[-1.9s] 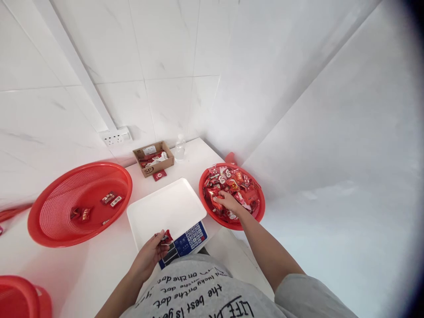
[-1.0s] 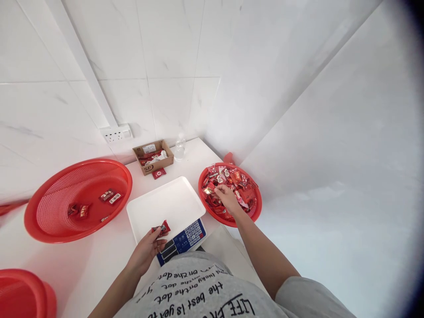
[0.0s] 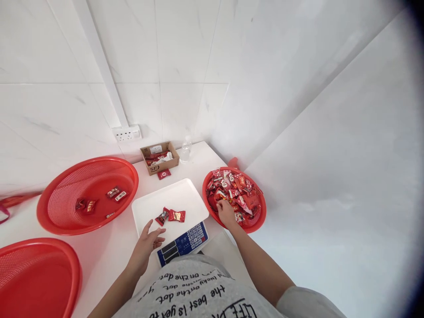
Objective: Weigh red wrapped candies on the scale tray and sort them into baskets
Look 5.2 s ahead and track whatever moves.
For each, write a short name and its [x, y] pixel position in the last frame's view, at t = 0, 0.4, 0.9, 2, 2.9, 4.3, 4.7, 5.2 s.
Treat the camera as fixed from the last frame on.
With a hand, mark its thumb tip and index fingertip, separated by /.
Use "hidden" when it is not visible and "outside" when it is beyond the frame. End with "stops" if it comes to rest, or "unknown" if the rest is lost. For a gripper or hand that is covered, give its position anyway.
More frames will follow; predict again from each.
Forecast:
small red and black candy: [162, 216] [162, 216] [162, 216] [166, 205] [165, 204] [172, 201] stops
red candy with gold print: [177, 216] [177, 216] [177, 216] [177, 216] [177, 216] [185, 211] [184, 215] [182, 213]
red and yellow candy packet: [219, 204] [179, 223] [173, 251] [159, 215] [164, 218] [159, 212] stops
red candy with white label: hidden hidden hidden hidden [226, 198] hidden [178, 222] [175, 220]
left hand: [161, 227]/[153, 220] [173, 221]/[180, 222] [180, 237]/[179, 237] [180, 224]/[180, 209] [171, 238]/[168, 221] [189, 218]/[186, 202] [185, 223]/[187, 207] [176, 231]/[175, 213]
right hand: [219, 203]/[216, 204] [197, 226]/[192, 225] [184, 228]/[187, 235] [217, 205]/[216, 198] [222, 197]/[220, 191] [210, 210]/[210, 204] [212, 206]/[211, 202] [219, 196]/[217, 192]

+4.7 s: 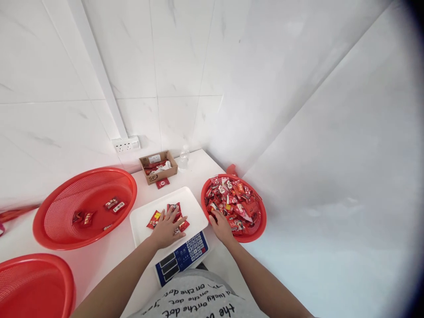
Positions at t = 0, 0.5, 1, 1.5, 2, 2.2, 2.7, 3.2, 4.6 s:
red and yellow candy packet: [155, 218] [155, 218] [155, 218] [155, 218] [155, 218] [155, 218] [155, 218] [155, 218] [171, 208]
red candy with white label: [177, 232] [175, 230] [175, 230] [175, 230] [175, 230] [175, 230] [174, 236] [171, 239] [156, 232]
red candy with white pattern: hidden hidden hidden [231, 202] [202, 224] [201, 222] [205, 221] [172, 228] [172, 228]
left hand: [185, 233]/[187, 216] [175, 242]/[174, 223] [165, 247]/[163, 230] [167, 247]/[165, 231] [164, 253]/[163, 236] [164, 252]/[162, 236] [176, 248]/[178, 236] [172, 240]/[168, 223] [189, 227]/[186, 211]
right hand: [211, 215]/[211, 210] [219, 204]/[217, 200] [220, 208]/[217, 205] [230, 205]/[227, 200] [208, 217]/[205, 212] [207, 216]/[204, 212] [210, 215]/[211, 212] [200, 215]/[199, 206] [210, 220]/[211, 211]

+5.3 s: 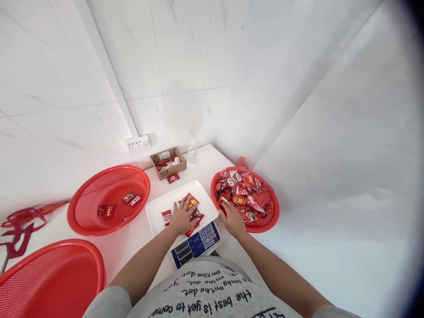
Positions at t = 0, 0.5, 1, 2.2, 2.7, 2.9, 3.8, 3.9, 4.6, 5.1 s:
red mesh basket with a few candies: [109, 200] [109, 200] [109, 200] hidden outside stops
red mesh basket: [52, 283] [52, 283] [52, 283] [52, 283] hidden hidden [96, 217] [96, 218] [108, 201] [110, 200]
left hand: [199, 219]/[197, 204] [186, 214]/[180, 200] [191, 220]/[190, 206] unknown

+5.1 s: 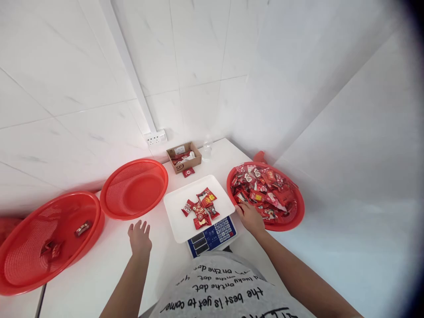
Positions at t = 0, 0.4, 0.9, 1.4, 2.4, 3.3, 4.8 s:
red and yellow candy packet: [207, 197] [207, 197] [207, 197] [207, 197] [210, 198] [150, 188] [150, 188]
left hand: [141, 221]/[133, 219] [209, 226]/[203, 205] [203, 219]/[204, 207] [179, 204]/[179, 195] [218, 211]/[216, 199] [166, 198]/[159, 190] [213, 219]/[210, 211]
right hand: [237, 206]/[237, 205] [237, 206]/[237, 205] [237, 206]/[237, 205] [237, 206]/[237, 205] [237, 206]/[236, 205] [239, 203]/[237, 207] [241, 200]/[231, 194]

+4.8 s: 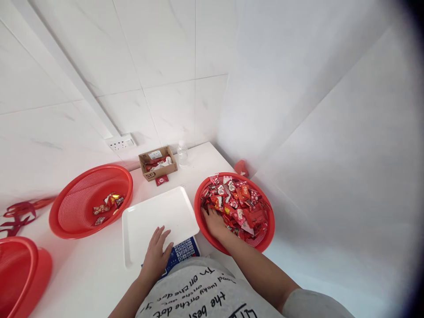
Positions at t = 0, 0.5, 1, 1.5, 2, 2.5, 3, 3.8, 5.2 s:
red and white candy packet: hidden hidden [195, 220] [151, 241] hidden hidden hidden hidden [143, 241]
small dark red candy: hidden hidden hidden [167, 216] [168, 215] [166, 216] [163, 218] [163, 217] [155, 218]
small red candy packet: hidden hidden hidden hidden hidden hidden [216, 216] [178, 219] [173, 220]
left hand: [169, 242]/[170, 232] [161, 245]/[165, 235] [159, 248]/[164, 238] [164, 250]/[166, 231] [169, 233]/[170, 217] [171, 232]/[171, 217] [168, 235]/[169, 219] [167, 236]/[167, 217] [176, 239]/[176, 220]
right hand: [210, 217]/[202, 208] [207, 219]/[202, 211] [202, 218]/[207, 205] [193, 226]/[193, 211] [214, 231]/[214, 217] [210, 226]/[214, 217] [213, 216]/[217, 218] [190, 215]/[189, 212] unknown

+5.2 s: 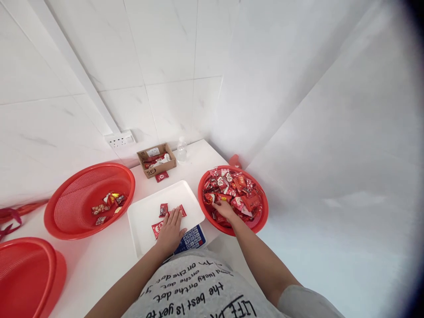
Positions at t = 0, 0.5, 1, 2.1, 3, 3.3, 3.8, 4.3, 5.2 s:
red and white candy packet: [158, 229] [151, 235] [151, 235] [151, 235] [151, 235] [151, 235] [151, 235] [157, 232] hidden
small red candy packet: [180, 211] [177, 218] [174, 221] stops
red candy with white emblem: hidden hidden hidden hidden hidden hidden [218, 205] [181, 217] [171, 210]
red candy with pale lettering: hidden hidden hidden hidden hidden hidden hidden [190, 206] [185, 216]
left hand: [184, 228]/[183, 211] [179, 231]/[180, 217] [176, 233]/[177, 219] [176, 233]/[177, 220] [176, 233]/[177, 219] [176, 233]/[177, 219] [175, 234]/[177, 220] [162, 235]/[160, 220] [173, 228]/[166, 209]

